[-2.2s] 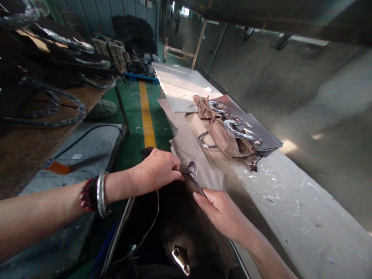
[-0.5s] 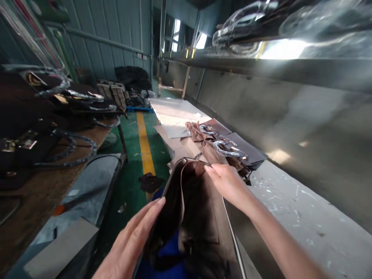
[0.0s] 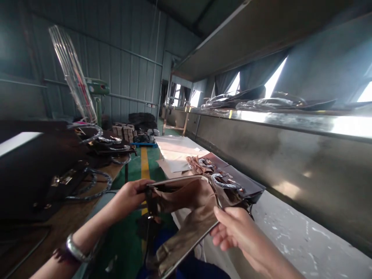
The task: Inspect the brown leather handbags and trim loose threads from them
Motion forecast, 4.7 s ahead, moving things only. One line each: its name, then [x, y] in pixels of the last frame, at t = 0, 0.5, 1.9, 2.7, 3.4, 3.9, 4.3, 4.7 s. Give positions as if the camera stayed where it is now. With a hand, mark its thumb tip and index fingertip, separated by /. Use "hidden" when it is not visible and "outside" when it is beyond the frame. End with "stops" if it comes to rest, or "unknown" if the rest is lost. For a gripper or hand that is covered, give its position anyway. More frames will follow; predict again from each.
brown leather handbag: [183, 217] outside [183, 268] [176, 269] [178, 268] [178, 271] stops
left hand: [155, 197]/[160, 187] [174, 254]/[179, 259] [172, 251]/[176, 254] [168, 254]/[173, 256] [169, 252]/[175, 253] [167, 252]/[171, 253] [169, 251]/[174, 252] [170, 252]/[170, 257]
right hand: [211, 207]/[212, 224] [228, 273]/[225, 268] [175, 272]/[182, 272] [181, 270]/[179, 262] [180, 250]/[185, 265] [178, 254]/[181, 265] stops

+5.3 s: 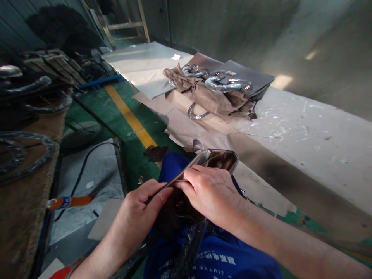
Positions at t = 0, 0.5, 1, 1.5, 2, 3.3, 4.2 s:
left hand: [176, 189]/[171, 200] [168, 188]/[162, 205] [166, 191]/[161, 207] [168, 194]/[165, 208] [166, 184]/[165, 206] [191, 173]/[195, 181] [190, 171]/[189, 176]
right hand: [180, 181]/[185, 185] [198, 176]/[205, 182] [196, 167]/[202, 171] [196, 167]/[201, 162] [193, 166]/[196, 171] [204, 160]/[211, 161] [204, 159]/[210, 162]

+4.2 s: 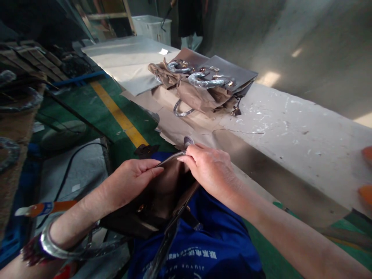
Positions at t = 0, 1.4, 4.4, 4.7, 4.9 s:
brown leather handbag: [163, 198] hidden hidden [187, 174] [168, 196]
right hand: [182, 157]/[189, 160] [170, 163]/[177, 161] unknown

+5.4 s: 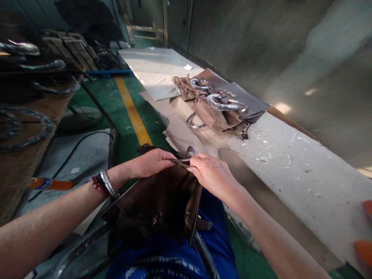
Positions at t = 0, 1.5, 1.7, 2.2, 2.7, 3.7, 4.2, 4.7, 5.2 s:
brown leather handbag: [160, 205] [163, 209] [163, 209] [164, 208] [169, 207] [157, 211] stops
left hand: [178, 165]/[181, 168] [188, 170]/[182, 178] [189, 171]/[187, 174] [186, 165]/[182, 174] [182, 165]/[178, 172] [176, 166]/[177, 169] [175, 164]/[176, 168] [177, 168]/[181, 171] [178, 166]/[180, 169]

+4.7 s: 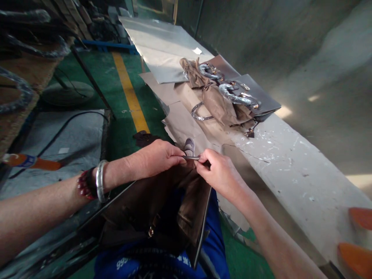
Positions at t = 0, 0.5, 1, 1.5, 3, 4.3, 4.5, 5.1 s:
left hand: [182, 160]/[185, 164] [183, 159]/[183, 162] [181, 157]/[181, 160] [181, 157]/[181, 160] [184, 160]/[184, 165] [193, 162]/[189, 167] [189, 162]/[186, 167] [189, 160]/[185, 166]
right hand: [198, 162]/[201, 164] [196, 163]/[198, 160] [197, 164]/[199, 164] [201, 167]/[202, 167] [198, 162]/[203, 157] [202, 166]/[204, 177] [203, 169]/[208, 181] [198, 165]/[207, 177]

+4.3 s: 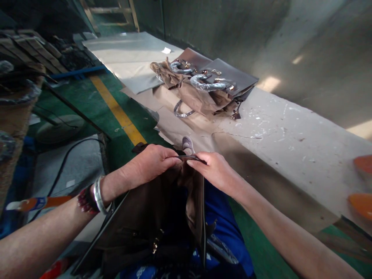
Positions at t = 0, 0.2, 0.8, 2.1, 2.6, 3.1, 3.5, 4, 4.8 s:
brown leather handbag: [154, 213] [155, 214] [161, 213] hidden [127, 156] [174, 158] [183, 173] [183, 192] [182, 213]
right hand: [190, 162]/[195, 171] [191, 164]/[199, 174] [185, 162]/[197, 170] [213, 125]/[206, 116] [181, 166]/[189, 179] [227, 131]/[227, 150] [236, 142]/[244, 167] unknown

